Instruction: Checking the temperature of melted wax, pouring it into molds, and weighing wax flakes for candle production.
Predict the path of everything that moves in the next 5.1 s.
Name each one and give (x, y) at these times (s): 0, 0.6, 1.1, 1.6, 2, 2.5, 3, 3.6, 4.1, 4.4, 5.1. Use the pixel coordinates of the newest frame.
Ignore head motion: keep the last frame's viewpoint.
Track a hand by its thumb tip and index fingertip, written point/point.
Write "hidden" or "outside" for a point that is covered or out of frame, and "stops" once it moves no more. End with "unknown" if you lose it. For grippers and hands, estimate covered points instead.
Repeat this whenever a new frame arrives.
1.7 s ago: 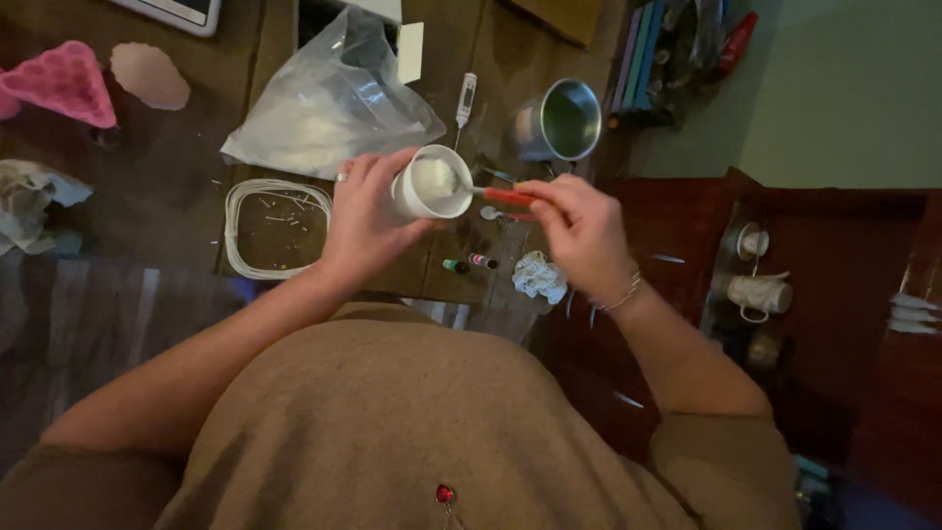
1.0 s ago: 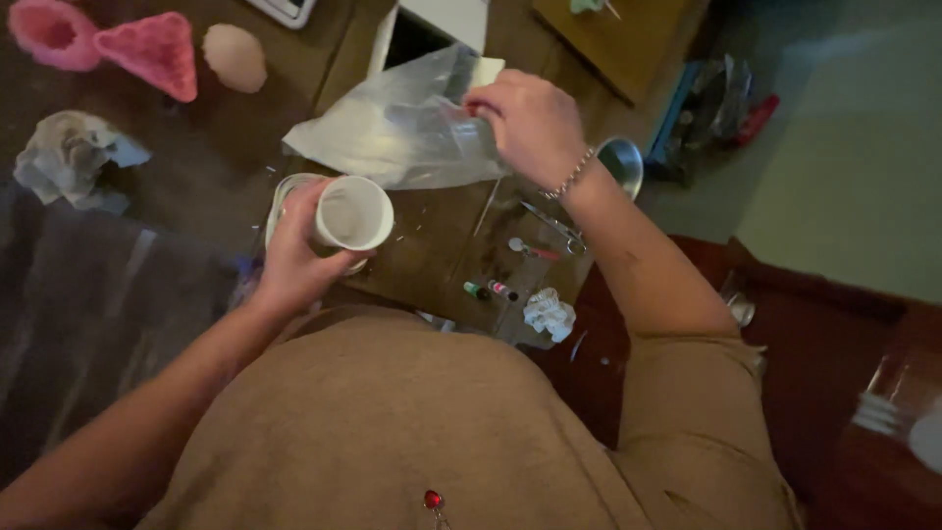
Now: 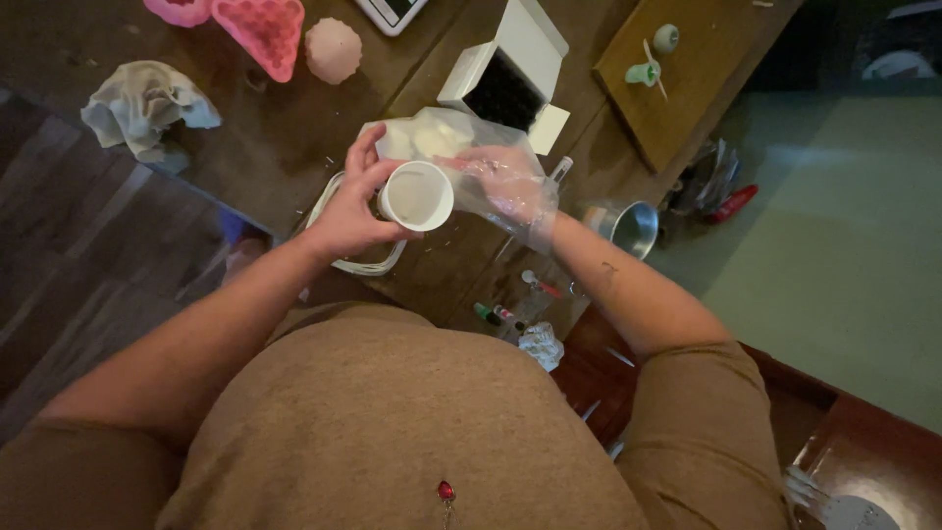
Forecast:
white plastic cup: (417, 196) (407, 196) (468, 242) (503, 246) (517, 246) (522, 248) (543, 266) (478, 264) (385, 213) (387, 186) (404, 174)
large red-handled metal spoon: (447, 160) (501, 177) (549, 186) (560, 185) (579, 187) (603, 209) (582, 287) (611, 217) (495, 156) (479, 153) (456, 167)
clear plastic bag of wax flakes: (459, 165) (466, 169) (490, 166) (490, 166) (490, 166) (490, 166) (490, 166) (490, 166) (461, 162) (458, 166) (472, 171)
left hand: (416, 238)/(416, 168) (412, 243)/(410, 170) (466, 283)/(465, 216) (498, 287)/(501, 220) (512, 287)/(517, 219) (517, 289)/(521, 222) (535, 302)/(547, 238) (468, 287)/(484, 228) (394, 249)/(391, 179) (392, 232)/(392, 161) (411, 219)/(405, 139)
right hand: (469, 166)/(456, 160) (545, 200)/(527, 191) (591, 214)/(576, 200) (601, 215)/(586, 201) (617, 218)/(605, 204) (642, 245)/(628, 230) (623, 317)/(611, 300) (644, 244)/(648, 233) (489, 154)/(480, 151) (487, 172)/(481, 151) (486, 174)/(461, 168)

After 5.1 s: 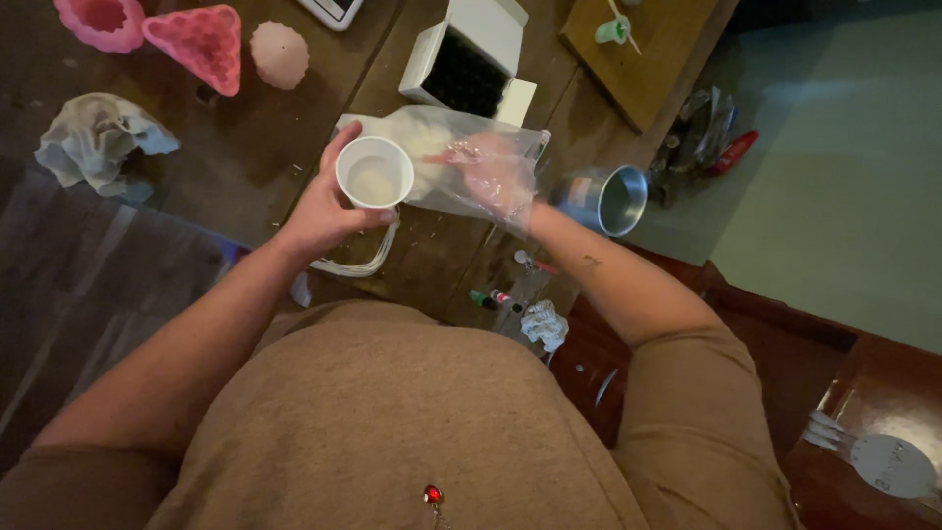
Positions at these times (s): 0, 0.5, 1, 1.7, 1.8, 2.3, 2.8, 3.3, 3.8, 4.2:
white plastic cup: (374, 174) (373, 185) (386, 196) (455, 234) (463, 236) (482, 245) (493, 245) (514, 253) (526, 276) (502, 291)
large red-handled metal spoon: (428, 159) (427, 153) (487, 167) (525, 178) (530, 177) (533, 180) (566, 194) (575, 268) (579, 302) (625, 295)
clear plastic bag of wax flakes: (446, 160) (437, 159) (439, 158) (435, 144) stops
left hand: (387, 219)/(370, 138) (387, 231)/(379, 161) (404, 241)/(386, 164) (464, 275)/(453, 207) (470, 279)/(462, 211) (485, 286)/(479, 221) (496, 284)/(487, 223) (513, 291)/(511, 227) (515, 298)/(534, 249) (499, 311)/(516, 258)
right hand: (460, 162)/(434, 159) (463, 155)/(453, 153) (529, 177)/(515, 170) (569, 194)/(553, 183) (573, 197)/(557, 186) (575, 199)/(561, 189) (612, 219)/(596, 207) (618, 293)/(604, 280) (606, 341)/(607, 315) (654, 326)/(662, 314)

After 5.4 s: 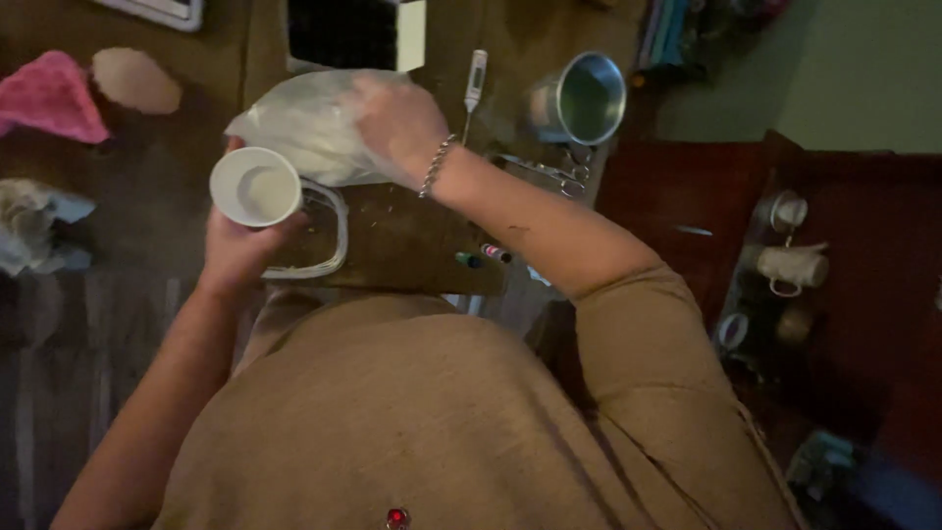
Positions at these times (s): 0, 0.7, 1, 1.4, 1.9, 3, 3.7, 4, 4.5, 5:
white plastic cup: (256, 187) (258, 172) (261, 174) (251, 174) (240, 182) (367, 199) (369, 200) (370, 199) (385, 203) (412, 203)
large red-handled metal spoon: hidden (330, 130) (320, 139) (330, 136) (361, 132) (425, 129) (440, 124) (444, 126) (459, 129) (533, 170)
clear plastic bag of wax flakes: (324, 130) (333, 135) (336, 133) (338, 131) (336, 130) (346, 121) stops
left hand: (301, 221)/(240, 146) (300, 210)/(281, 169) (300, 207)/(279, 163) (295, 210)/(273, 169) (285, 215)/(259, 172) (380, 237)/(351, 180) (383, 231)/(352, 173) (386, 227)/(355, 171) (395, 234)/(368, 177) (422, 238)/(395, 182)
right hand: (362, 112)/(340, 105) (336, 141)/(323, 132) (351, 139)/(329, 134) (371, 139)/(345, 138) (405, 134)/(382, 129) (478, 140)/(456, 128) (494, 138)/(473, 125) (495, 138)/(476, 125) (514, 143)/(493, 130) (585, 190)/(564, 174)

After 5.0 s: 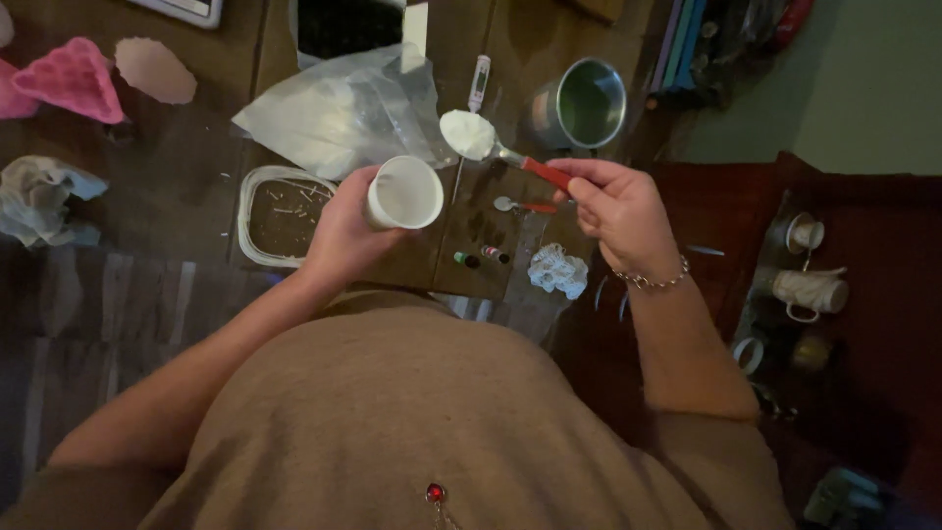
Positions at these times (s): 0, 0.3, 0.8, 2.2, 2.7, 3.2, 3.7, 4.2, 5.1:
white plastic cup: (403, 194) (422, 211) (429, 219) (286, 248) (276, 243) (311, 229) (227, 196) outside outside
large red-handled metal spoon: (518, 159) (495, 216) (476, 237) (338, 146) (358, 159) (364, 148) stops
left hand: (412, 229)/(388, 173) (427, 243)/(410, 186) (430, 247)/(421, 189) (347, 263)/(308, 202) (339, 249)/(305, 207) (342, 228)/(283, 182) (282, 199)/(225, 163) (87, 46)/outside outside
right hand: (573, 184)/(553, 168) (553, 234)/(535, 218) (550, 266)/(533, 245) (366, 162)/(357, 145) (389, 171)/(364, 146) (415, 172)/(414, 152) (463, 166)/(463, 145) (277, 164)/(226, 125) (174, 20)/outside

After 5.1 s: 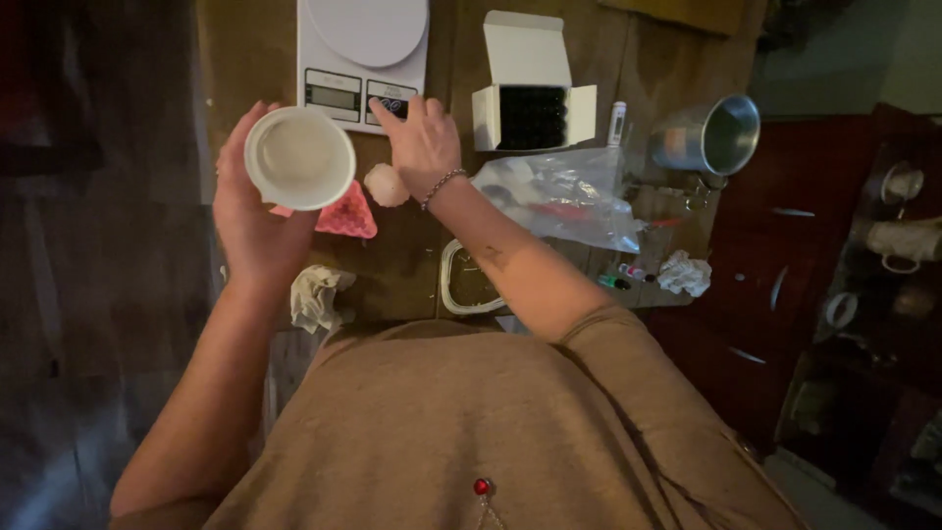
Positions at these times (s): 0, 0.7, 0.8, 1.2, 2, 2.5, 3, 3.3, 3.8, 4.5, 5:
white plastic cup: (300, 159) (271, 163) (272, 162) (270, 157) (288, 28) outside (356, 1) outside (357, 1) (361, 2) (353, 15)
left hand: (324, 177)/(261, 117) (305, 176)/(245, 127) (308, 180)/(244, 128) (310, 174)/(245, 122) (325, 75)/(271, 18) (372, 38)/outside (379, 29)/outside (383, 45)/outside (373, 50)/outside (379, 49)/outside (357, 48)/outside
right hand: (401, 138)/(374, 101) (401, 132)/(372, 106) (403, 130)/(372, 103) (402, 127)/(371, 101) (464, 209)/(440, 183) (535, 306)/(518, 287) (553, 312)/(532, 295) (556, 312)/(538, 296) (554, 315)/(538, 299) (552, 313)/(537, 300) (684, 234)/(683, 222)

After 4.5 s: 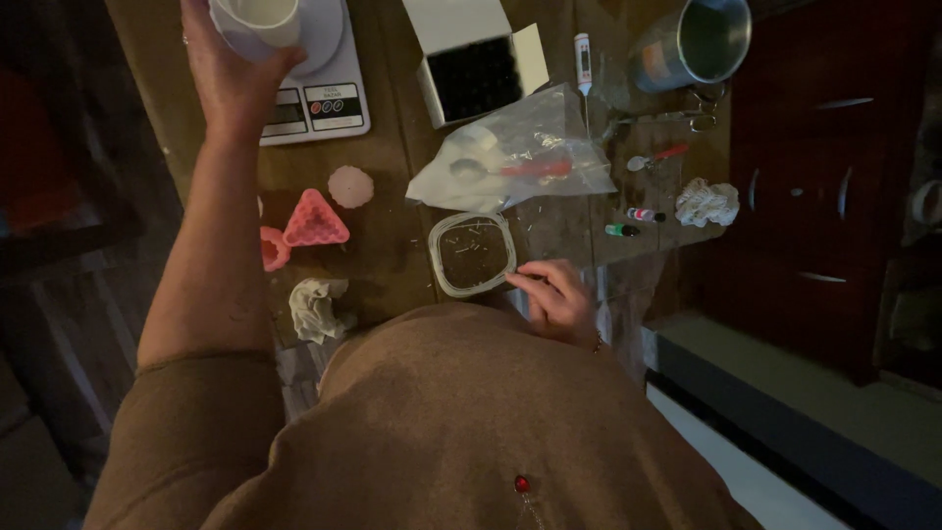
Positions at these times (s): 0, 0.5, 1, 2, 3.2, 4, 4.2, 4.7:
white plastic cup: (263, 19) (262, 35) (272, 26) (282, 38) stops
large red-handled metal spoon: (506, 171) (506, 171) (506, 171) (504, 172) (503, 157) (482, 171) (499, 170) (558, 169)
clear plastic bag of wax flakes: (512, 155) (512, 155) (512, 155) (496, 167) (493, 170) (496, 175) (497, 174) (518, 163)
left hand: (302, 60)/outside (281, 66)/outside (305, 44)/outside (274, 67)/(225, 13) (268, 75)/(213, 49) (442, 221)/(404, 179) (447, 224)/(407, 176) (491, 214)/(466, 144)
right hand: (535, 285)/(513, 275) (652, 169)/(647, 155) (579, 150)/(556, 138) (505, 176)/(508, 160) (505, 147)/(499, 143) (486, 175)/(480, 173) (502, 174)/(495, 173) (582, 175)/(577, 166)

